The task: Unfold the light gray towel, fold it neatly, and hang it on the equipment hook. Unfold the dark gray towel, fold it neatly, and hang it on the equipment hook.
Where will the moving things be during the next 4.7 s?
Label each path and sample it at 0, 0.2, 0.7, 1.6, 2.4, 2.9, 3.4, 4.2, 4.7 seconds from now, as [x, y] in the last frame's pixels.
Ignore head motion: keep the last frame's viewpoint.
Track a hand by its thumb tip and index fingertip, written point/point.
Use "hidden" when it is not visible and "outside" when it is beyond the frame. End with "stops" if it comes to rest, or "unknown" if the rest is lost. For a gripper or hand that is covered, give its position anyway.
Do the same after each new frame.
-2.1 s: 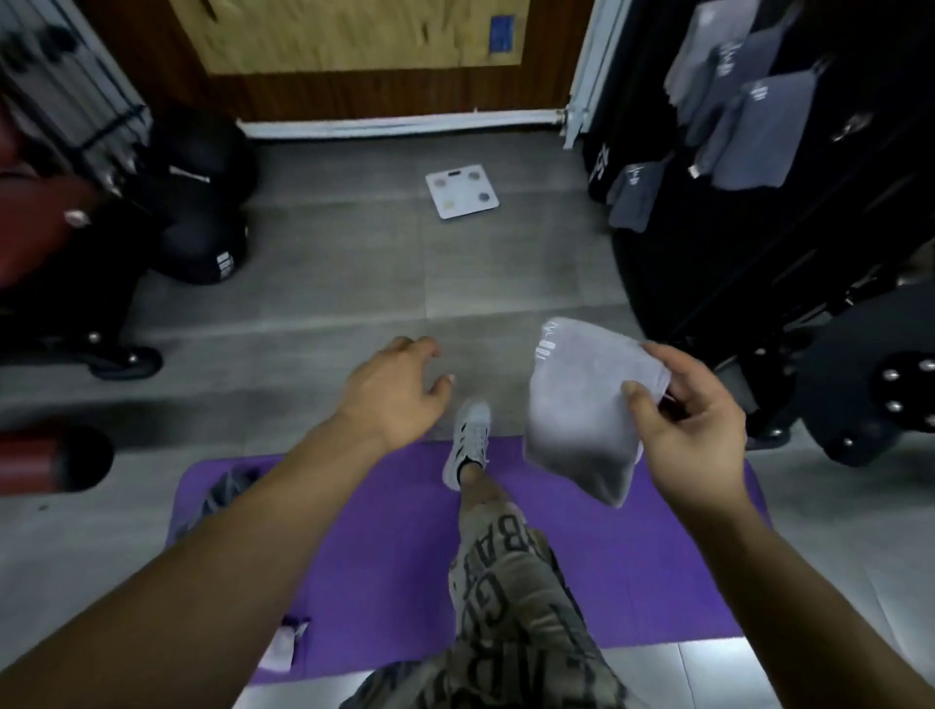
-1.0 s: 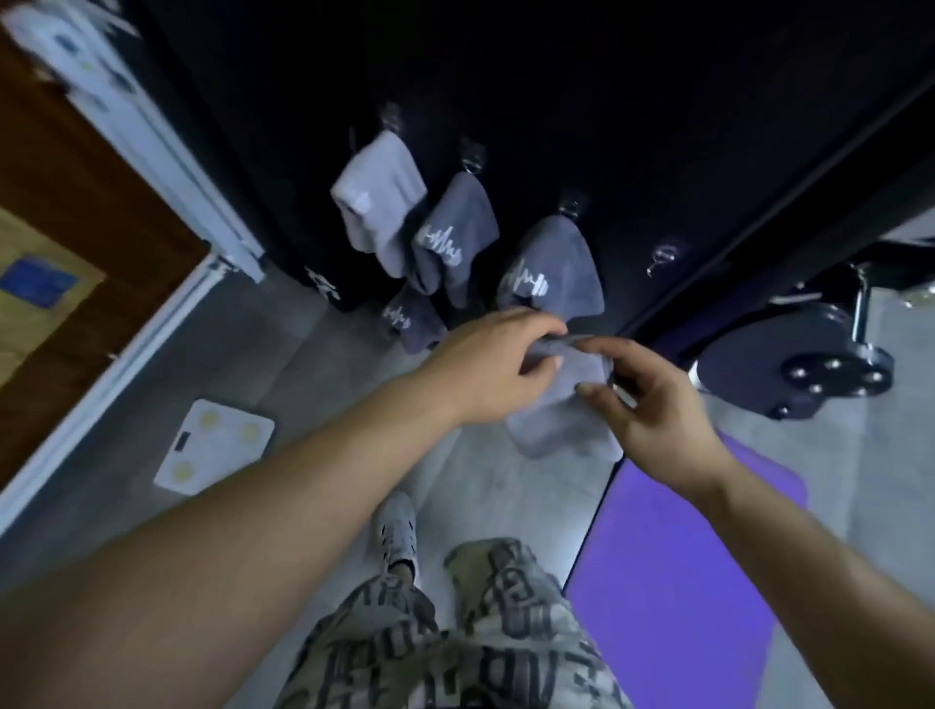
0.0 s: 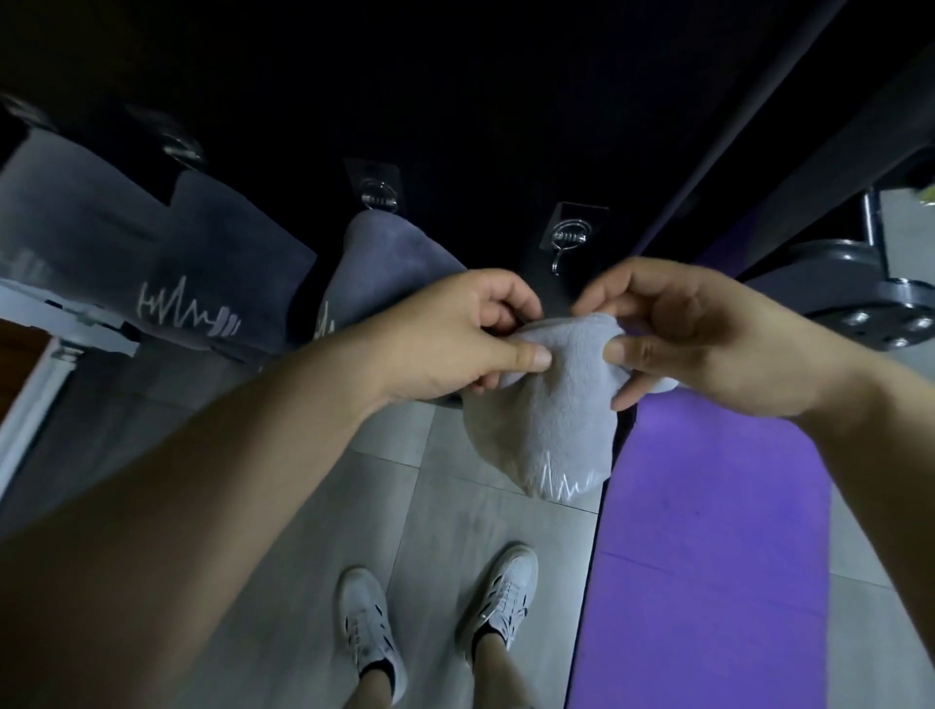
light gray towel: [552, 402] [549, 363] [547, 327] [561, 320] [553, 331] [538, 303] [538, 303] hidden hidden
left hand: [543, 363]/[542, 331] [536, 305]/[506, 288] [536, 267]/[518, 261] [532, 317]/[545, 256] [534, 298]/[533, 263] [648, 432]/[664, 405] outside outside outside
right hand: [606, 353]/[578, 324] [609, 305]/[613, 280] [597, 281]/[581, 273] [577, 321]/[577, 264] [597, 349]/[577, 295] [605, 527]/[607, 489] outside outside outside

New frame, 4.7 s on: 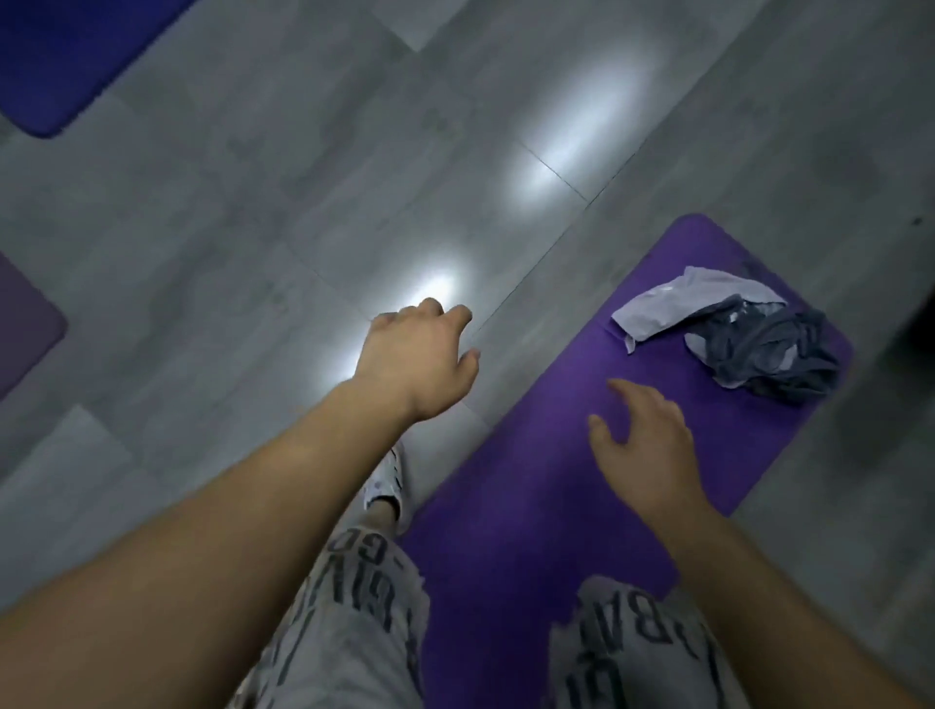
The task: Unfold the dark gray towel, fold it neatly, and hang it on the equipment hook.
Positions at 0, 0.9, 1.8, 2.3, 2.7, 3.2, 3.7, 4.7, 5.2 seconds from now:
dark gray towel: [771, 348] [771, 348] [770, 349] [835, 363] [817, 471] [592, 646] [512, 571] [505, 549] [506, 579]
left hand: [475, 346]/[462, 317] [712, 234]/[718, 222] [812, 326]/[797, 319] [877, 326]/[864, 324] [907, 444]/[879, 433] [640, 643]/[623, 625] [506, 579]/[522, 575] [528, 538]/[534, 536] [515, 644]/[516, 630]
right hand: [597, 421]/[612, 388] [752, 304]/[783, 304] [830, 353]/[814, 366] [889, 381]/[860, 392] [893, 514]/[870, 509] [606, 706]/[578, 693] [500, 628]/[492, 629] [478, 612]/[479, 619] [526, 670]/[524, 655]

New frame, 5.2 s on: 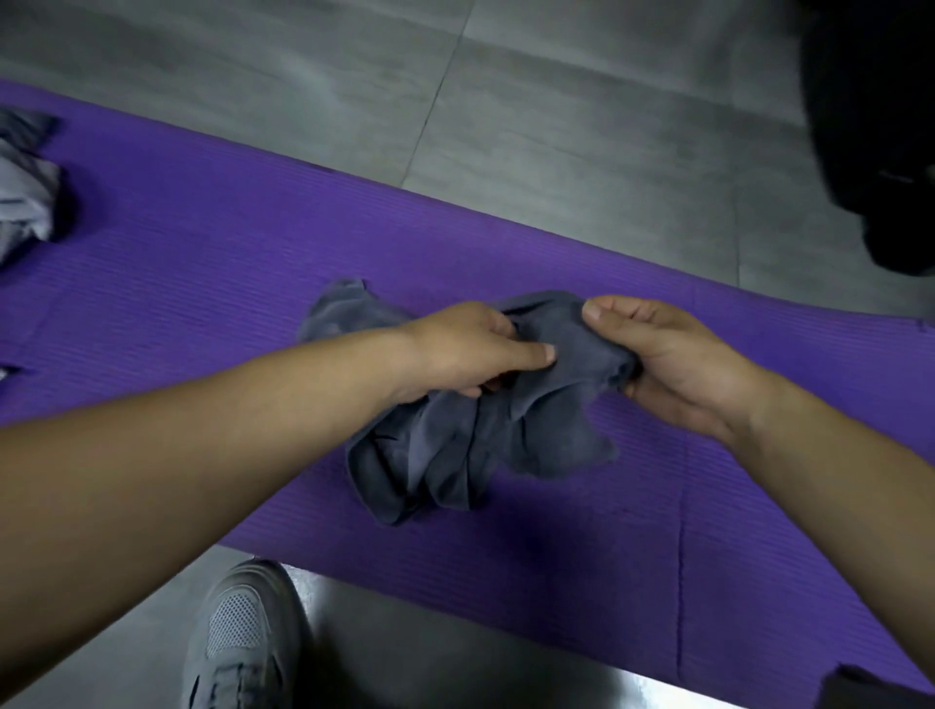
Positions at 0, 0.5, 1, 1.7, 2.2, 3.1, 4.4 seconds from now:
dark gray towel: [475, 417] [480, 420] [476, 405] [489, 381] [465, 347] [329, 323] [349, 374]
left hand: [558, 353]/[540, 362] [526, 343]/[519, 326] [517, 323]/[535, 254] [499, 295]/[501, 300] [438, 310]/[460, 296] [257, 359]/[269, 340] [266, 423]/[251, 436]
right hand: [587, 313]/[566, 328] [578, 360]/[571, 355] [551, 317]/[580, 327] [583, 201]/[581, 213] [598, 173]/[597, 202] [258, 68]/[281, 104] [313, 190]/[317, 211]

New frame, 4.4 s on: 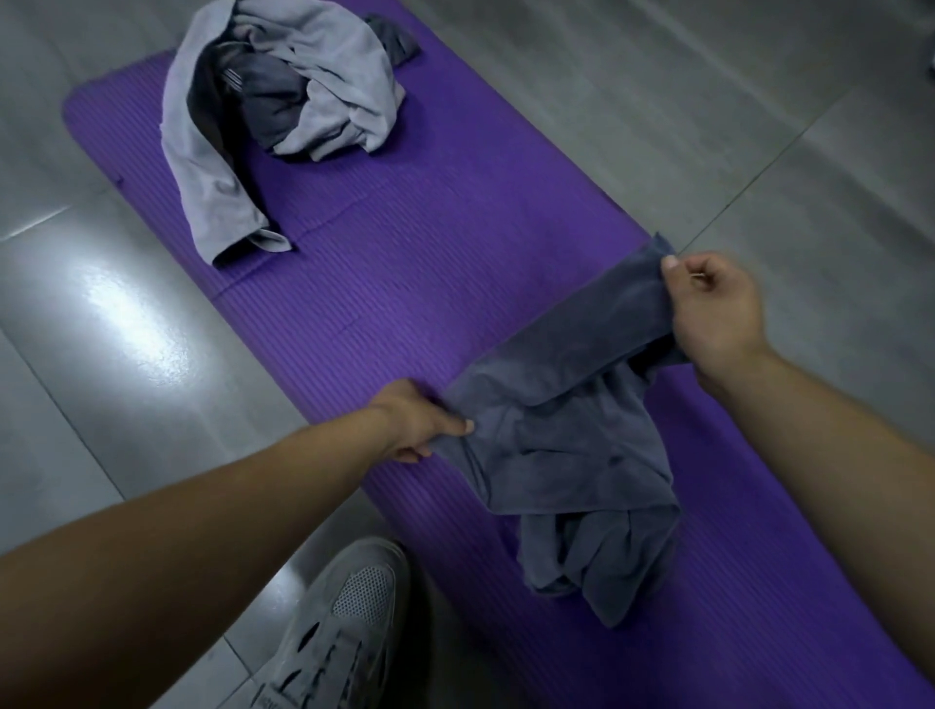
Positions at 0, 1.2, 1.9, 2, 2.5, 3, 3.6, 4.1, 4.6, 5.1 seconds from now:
dark gray towel: [577, 431] [526, 372] [542, 383] [540, 375] [547, 366] [558, 387] [608, 386] [584, 392] [582, 385] [601, 378]
left hand: [479, 428]/[449, 426] [467, 324]/[470, 316] [546, 317]/[552, 289] [546, 312]/[551, 282] [547, 316]/[548, 282] [552, 324]/[548, 285] [663, 320]/[667, 317] [608, 257]/[615, 258] [622, 281]/[626, 280] [597, 276]/[601, 277]
right hand: [669, 255]/[665, 278] [598, 282]/[605, 296] [571, 302]/[578, 306] [587, 292]/[592, 301] [603, 312]/[611, 311] [633, 348]/[630, 368] [677, 328]/[666, 329] [641, 392]/[650, 396] [615, 340]/[601, 334] [664, 359]/[650, 368]

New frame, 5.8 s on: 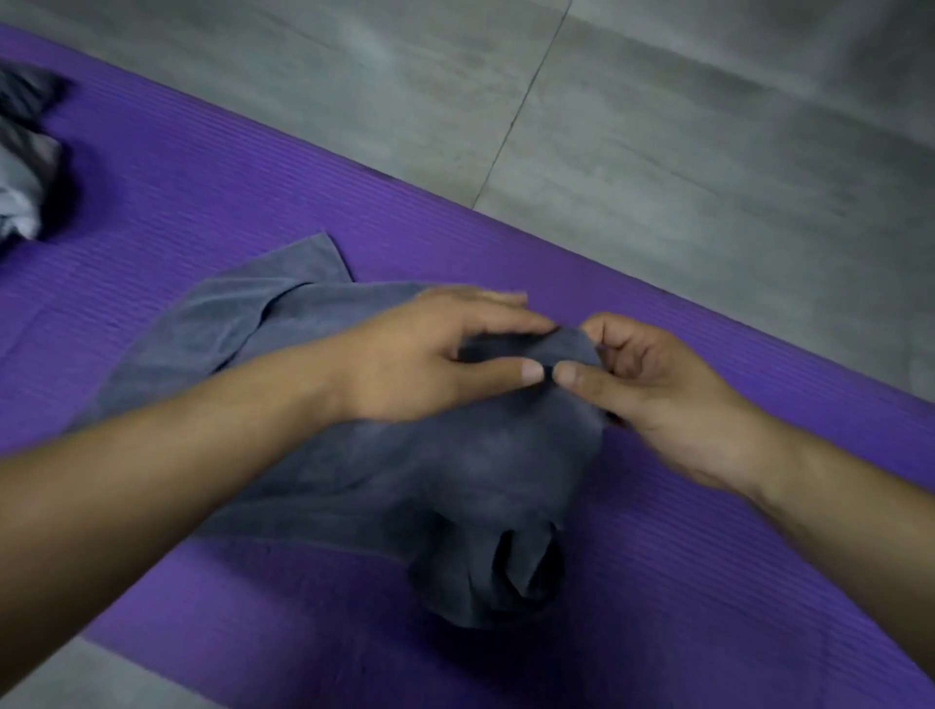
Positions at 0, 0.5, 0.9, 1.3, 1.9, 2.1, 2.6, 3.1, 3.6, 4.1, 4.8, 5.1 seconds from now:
dark gray towel: [409, 453] [404, 453] [401, 460] [458, 470] [481, 479] [473, 483] [540, 501] [589, 543] [657, 557] [677, 549] [740, 575] [749, 581]
left hand: [535, 376]/[550, 333] [495, 369]/[478, 347] [482, 394]/[472, 366] [638, 405]/[618, 396] [590, 384]/[557, 364] [662, 422]/[647, 399] [737, 433]/[713, 427] [727, 496]/[728, 478] [851, 483]/[844, 484] [827, 428]/[841, 432] [924, 495]/[907, 494] [908, 496]/[912, 487]
right hand: [562, 375]/[566, 375] [544, 456]/[522, 466] [666, 502]/[646, 490] [657, 493]/[709, 472] [826, 480]/[760, 470] [756, 490]/[745, 474] [811, 533]/[767, 534] [888, 679]/[923, 662] outside/[881, 593] [929, 542]/outside outside outside

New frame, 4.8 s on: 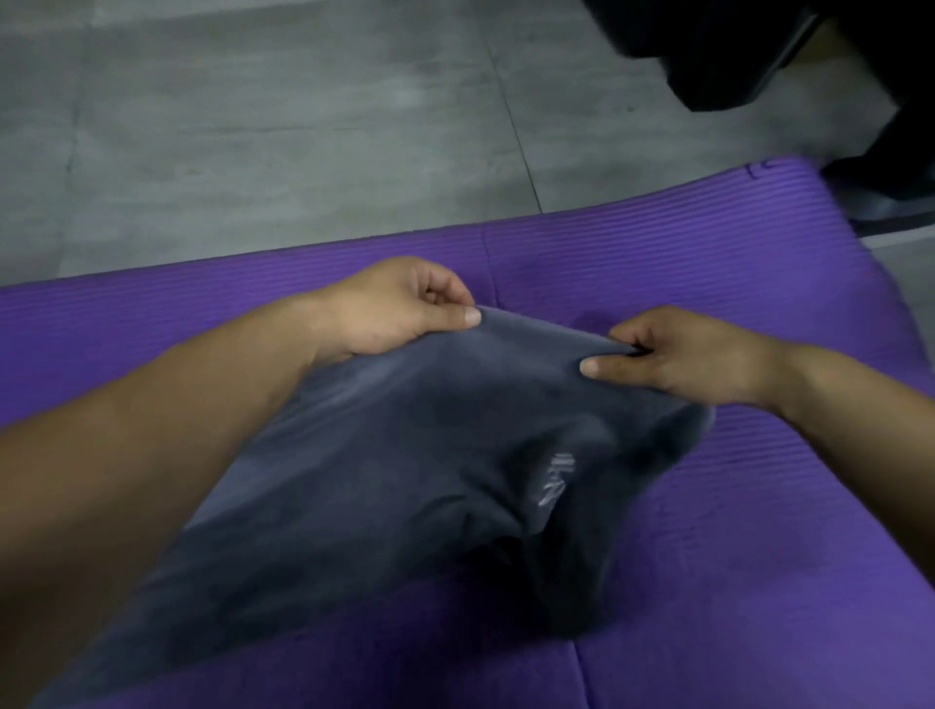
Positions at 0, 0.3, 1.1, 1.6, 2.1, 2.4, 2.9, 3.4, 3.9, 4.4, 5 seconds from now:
dark gray towel: [373, 482] [393, 480] [412, 482] [365, 442] [347, 439] [345, 434] [358, 442] [386, 453] [361, 481] [259, 512] [165, 542]
left hand: [478, 316]/[474, 322] [487, 320]/[484, 312] [456, 310]/[480, 316] [503, 322]/[489, 289] [491, 390]/[467, 342] [494, 397]/[471, 351] [507, 413]/[490, 362] [526, 416]/[506, 356] [418, 358]/[398, 305] [158, 373]/[146, 394] [19, 394]/[4, 389]
right hand: [580, 368]/[637, 377] [617, 304]/[633, 334] [613, 309]/[627, 327] [626, 297]/[641, 299] [613, 439]/[642, 467] [621, 438]/[668, 475] [669, 417]/[691, 438] [705, 429]/[731, 417] [528, 318]/[543, 274] [335, 378]/[344, 337] [96, 359]/[133, 367]

